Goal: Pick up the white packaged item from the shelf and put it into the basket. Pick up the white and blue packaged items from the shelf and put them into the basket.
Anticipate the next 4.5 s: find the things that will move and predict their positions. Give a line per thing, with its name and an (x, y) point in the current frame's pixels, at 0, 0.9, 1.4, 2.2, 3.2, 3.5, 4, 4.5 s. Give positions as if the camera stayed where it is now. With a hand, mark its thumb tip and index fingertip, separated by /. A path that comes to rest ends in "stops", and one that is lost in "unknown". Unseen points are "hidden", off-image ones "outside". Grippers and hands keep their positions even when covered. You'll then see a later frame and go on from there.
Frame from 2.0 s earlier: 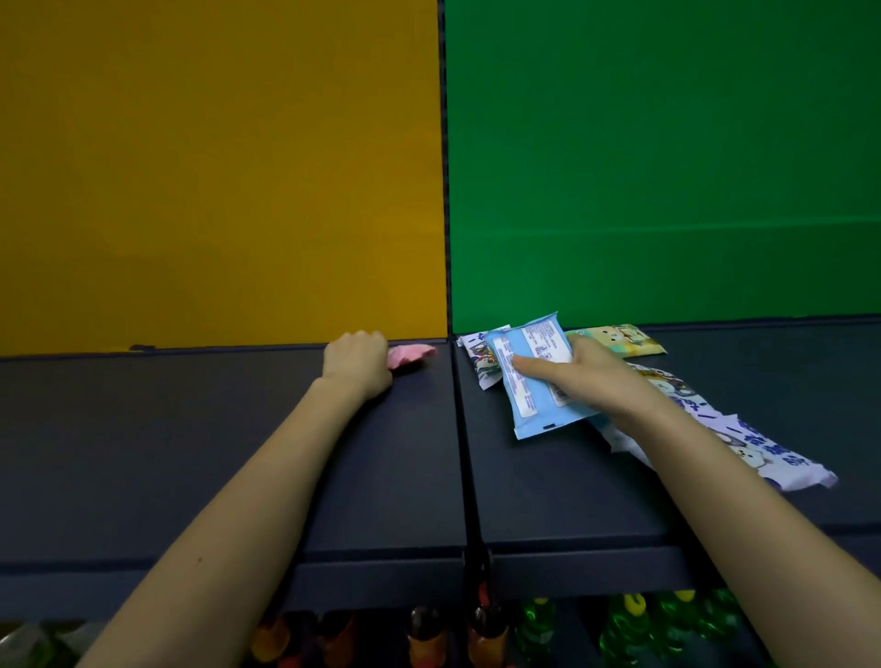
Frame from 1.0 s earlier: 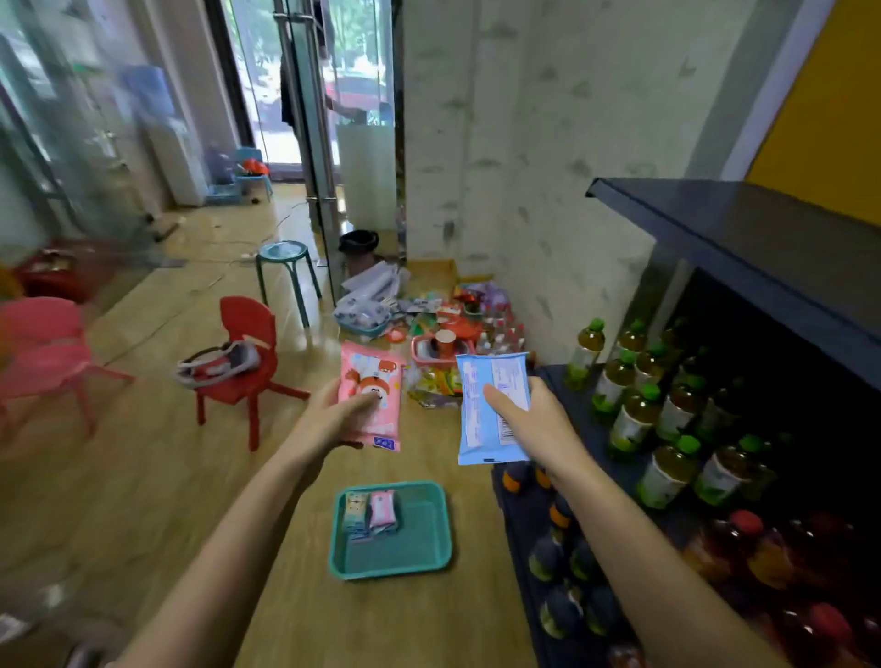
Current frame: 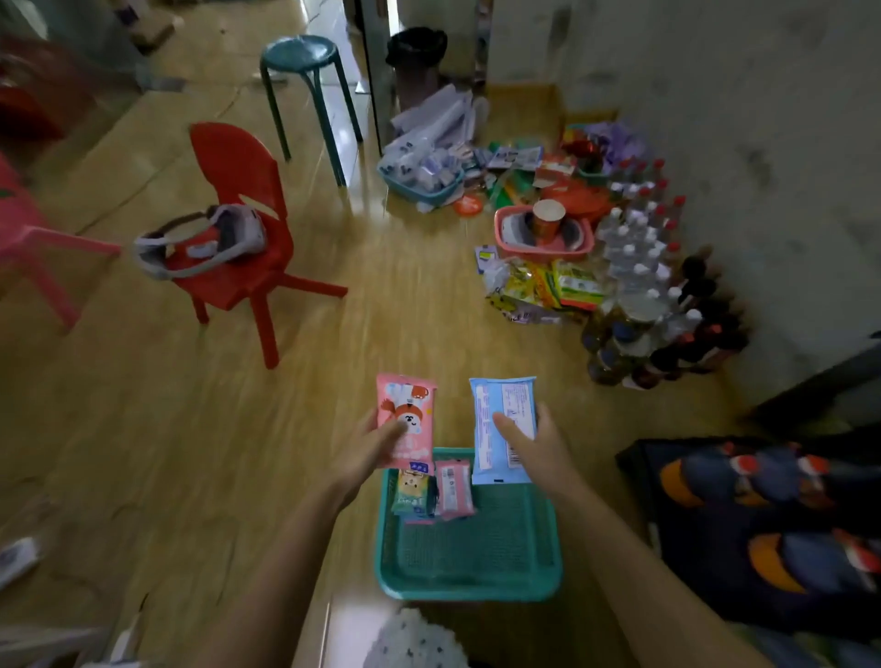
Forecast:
pink wipes packet: (406, 421) (414, 481) stops
light blue wipes packet: (504, 428) (454, 485) stops
left hand: (405, 421)/(412, 417) (411, 463)/(396, 456) outside unknown
right hand: (493, 415)/(504, 410) (467, 472)/(484, 456) outside unknown

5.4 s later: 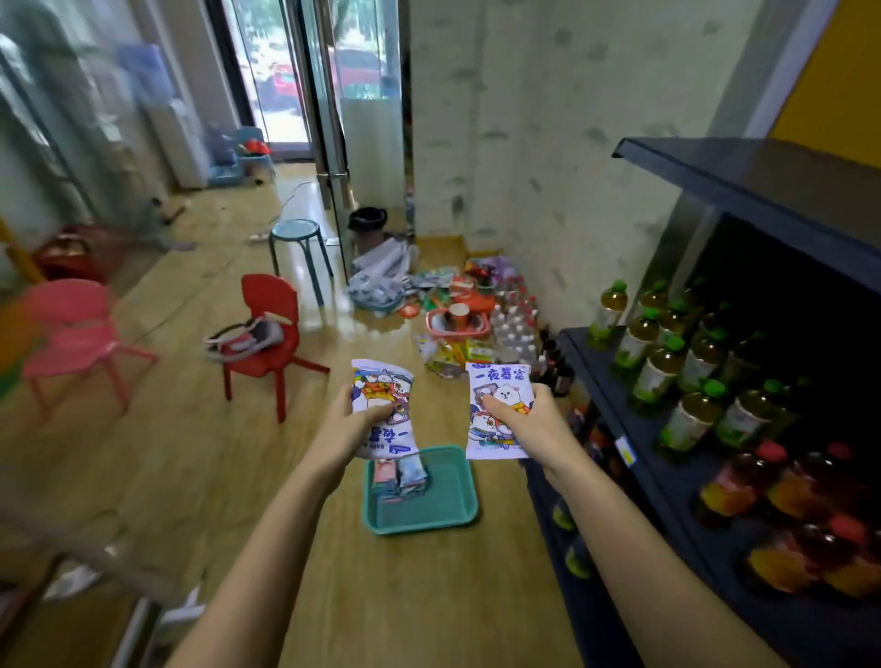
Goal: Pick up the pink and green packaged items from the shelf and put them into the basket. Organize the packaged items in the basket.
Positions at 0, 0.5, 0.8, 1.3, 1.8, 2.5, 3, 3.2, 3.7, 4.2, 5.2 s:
white bear-print wipes packet: (383, 408) (355, 373) (367, 372) (379, 434) (386, 462) stops
white bear-print wipes packet: (498, 410) (417, 365) (413, 369) (410, 433) (410, 460) stops
left hand: (392, 404)/(385, 390) (360, 373)/(356, 366) (372, 373)/(369, 367) (382, 433)/(381, 429) (389, 461)/(375, 459) (411, 311)/(410, 315) (566, 187)/(565, 193) (681, 218)/(681, 222) outside outside unknown
right hand: (478, 396)/(503, 392) (410, 362)/(428, 361) (406, 369)/(419, 367) (406, 432)/(415, 428) (404, 456)/(421, 455) (445, 318)/(444, 317) (588, 199)/(591, 199) (711, 235)/(722, 233) unknown

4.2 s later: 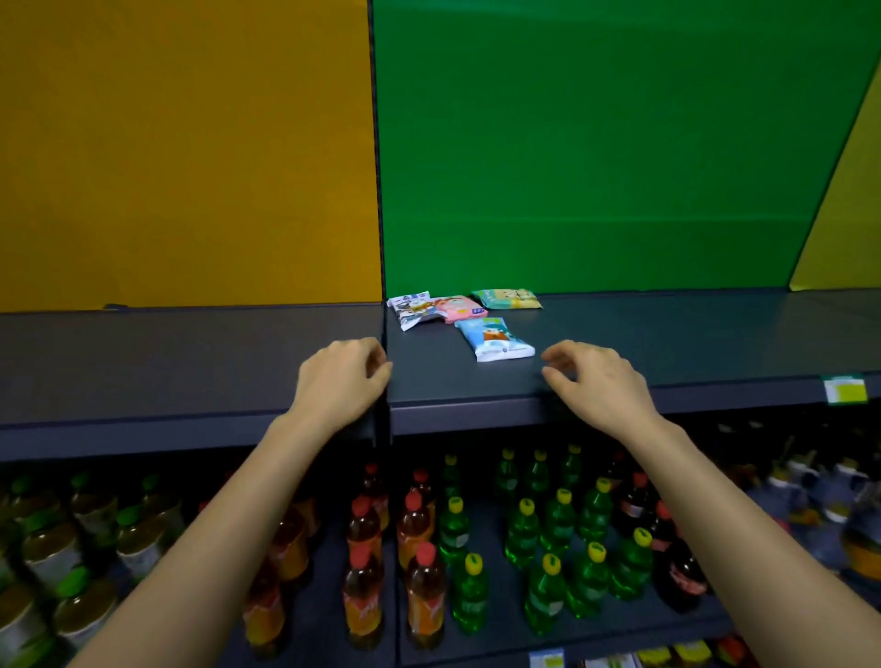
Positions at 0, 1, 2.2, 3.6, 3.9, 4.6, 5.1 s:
white bear-print wipes packet: (412, 309) (419, 304) hidden outside outside outside outside
blue polar bear wipes packet: (493, 337) (541, 295) hidden outside outside outside outside
left hand: (389, 355)/(381, 355) (442, 308)/(417, 304) unknown
right hand: (545, 364)/(541, 351) (524, 300)/(531, 296) unknown

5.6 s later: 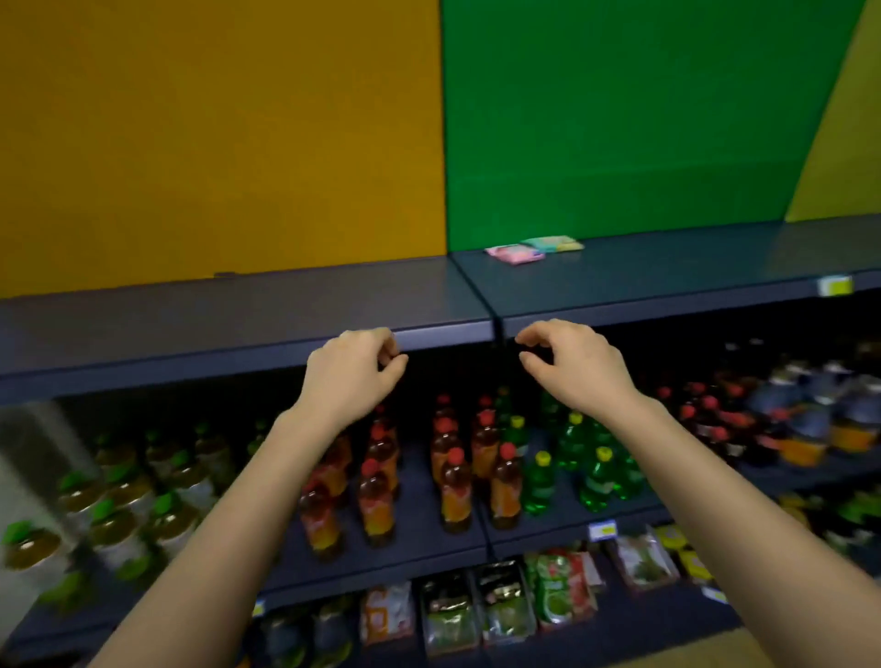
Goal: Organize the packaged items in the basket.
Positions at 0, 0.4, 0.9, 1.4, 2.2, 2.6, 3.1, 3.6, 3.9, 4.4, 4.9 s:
pink wipes packet: (515, 253) (515, 253) (515, 253) (519, 251) (505, 247) (495, 250) (133, 575) hidden outside outside outside
green teddy bear wipes packet: (553, 244) (553, 244) (553, 244) (548, 242) (580, 262) (550, 259) (296, 418) outside outside outside outside
left hand: (405, 347)/(396, 344) (542, 282)/(529, 283) (522, 250)/(507, 255) (533, 244)/(500, 243) (528, 251)/(502, 242) (512, 255)/(495, 246) (211, 508)/(67, 586) unknown
right hand: (521, 350)/(514, 334) (671, 278)/(661, 268) (609, 236)/(600, 233) (555, 237)/(556, 232) (562, 256)/(588, 256) (536, 256)/(539, 261) (274, 416)/(273, 421) outside outside outside outside

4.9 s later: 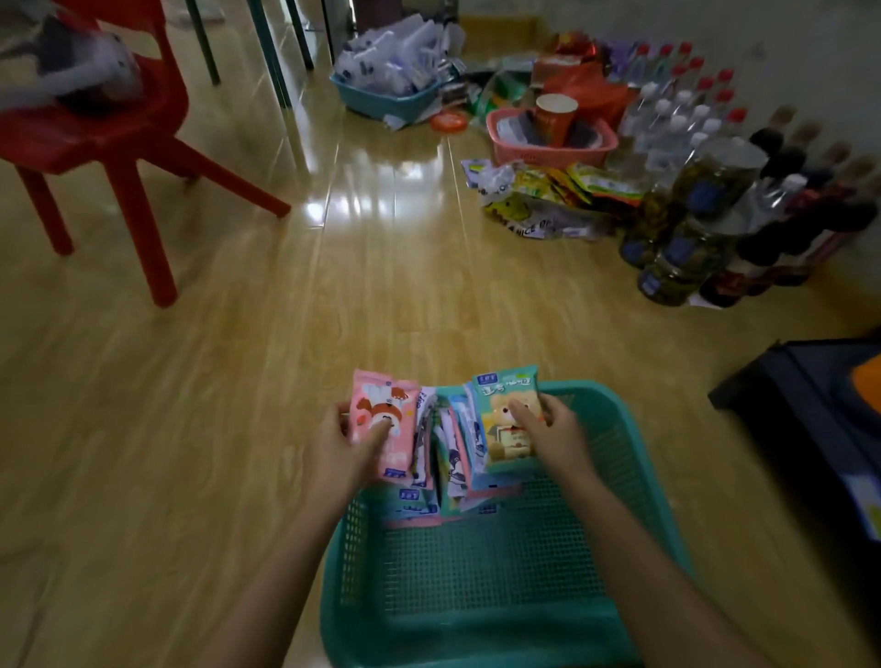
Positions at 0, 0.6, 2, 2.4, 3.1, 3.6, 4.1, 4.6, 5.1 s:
pink wipes packet: (383, 426) (446, 511) (571, 568) (587, 560) stops
green teddy bear wipes packet: (507, 420) (541, 412) (634, 471) (654, 471) (587, 516) (565, 511) (556, 458) (563, 468) (572, 455)
bunch of assorted wipes packets: hidden (467, 433) (467, 433) (541, 465) (535, 456) (532, 456) (524, 457) (523, 458) (538, 468)
left hand: (388, 419)/(365, 407) (446, 509)/(436, 500) (564, 567)/(552, 553) (572, 529)/(538, 522) (540, 464)/(543, 490) (538, 477)/(543, 496) (534, 475)/(532, 485) (530, 472)/(527, 478) (551, 469)/(551, 482)
right hand: (508, 401)/(511, 399) (539, 400)/(549, 398) (634, 458)/(645, 456) (655, 457)/(660, 450) (586, 501)/(583, 505) (561, 495)/(556, 509) (559, 442)/(562, 449) (561, 449)/(551, 453) (571, 446)/(550, 444)

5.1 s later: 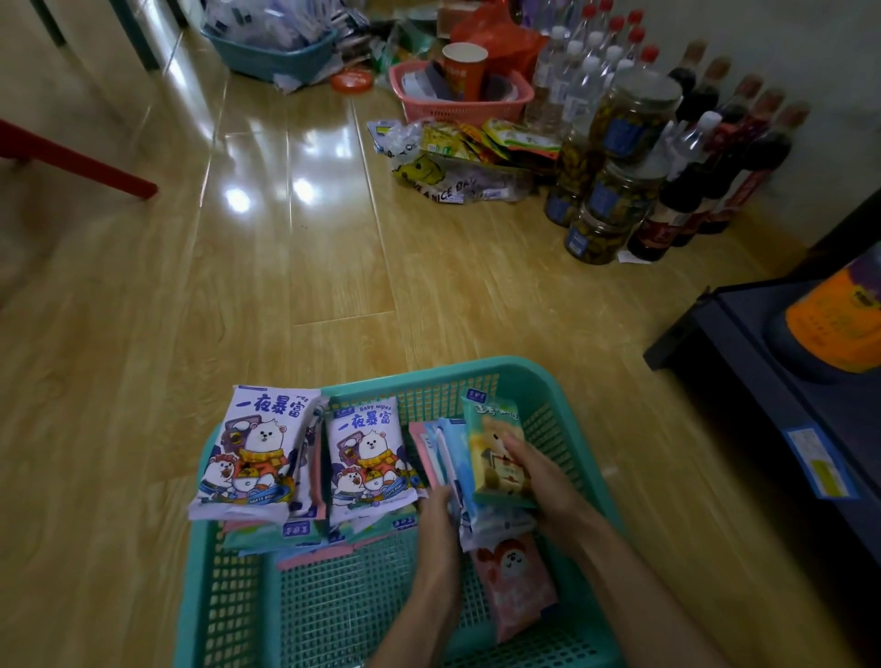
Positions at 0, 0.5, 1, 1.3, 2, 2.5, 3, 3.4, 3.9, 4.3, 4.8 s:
white bear-print wipes packet: (256, 452) (256, 452) (256, 452) (256, 452) (256, 452) (256, 452) (266, 450) (261, 449) (236, 595) (312, 652) (319, 618)
blue polar bear wipes packet: hidden hidden (369, 439) (346, 450) (367, 442) (358, 451) (345, 454) (349, 443) (466, 511) (464, 586) (431, 584)
green teddy bear wipes packet: (497, 448) (486, 442) (419, 424) (408, 430) (504, 420) (476, 460) stops
bunch of assorted wipes packets: (452, 475) (437, 462) (367, 462) (371, 494) (373, 508) stops
left hand: (470, 472)/(478, 482) (475, 462)/(472, 468) (376, 442)/(375, 459) (348, 478)/(338, 446) (333, 505)/(354, 438) (328, 508)/(328, 466) (289, 446)/(244, 441) (279, 438)/(239, 440) (245, 583)/(242, 556) (300, 660)/(299, 650) (308, 631)/(301, 614)
right hand: (495, 438)/(472, 438) (485, 432)/(462, 427) (422, 414)/(401, 403) (412, 417)/(401, 404) (505, 406)/(502, 413) (491, 433)/(496, 430) (313, 461)/(392, 403) (339, 432)/(390, 413) (475, 503)/(476, 486) (446, 606)/(466, 568) (439, 597)/(449, 564)

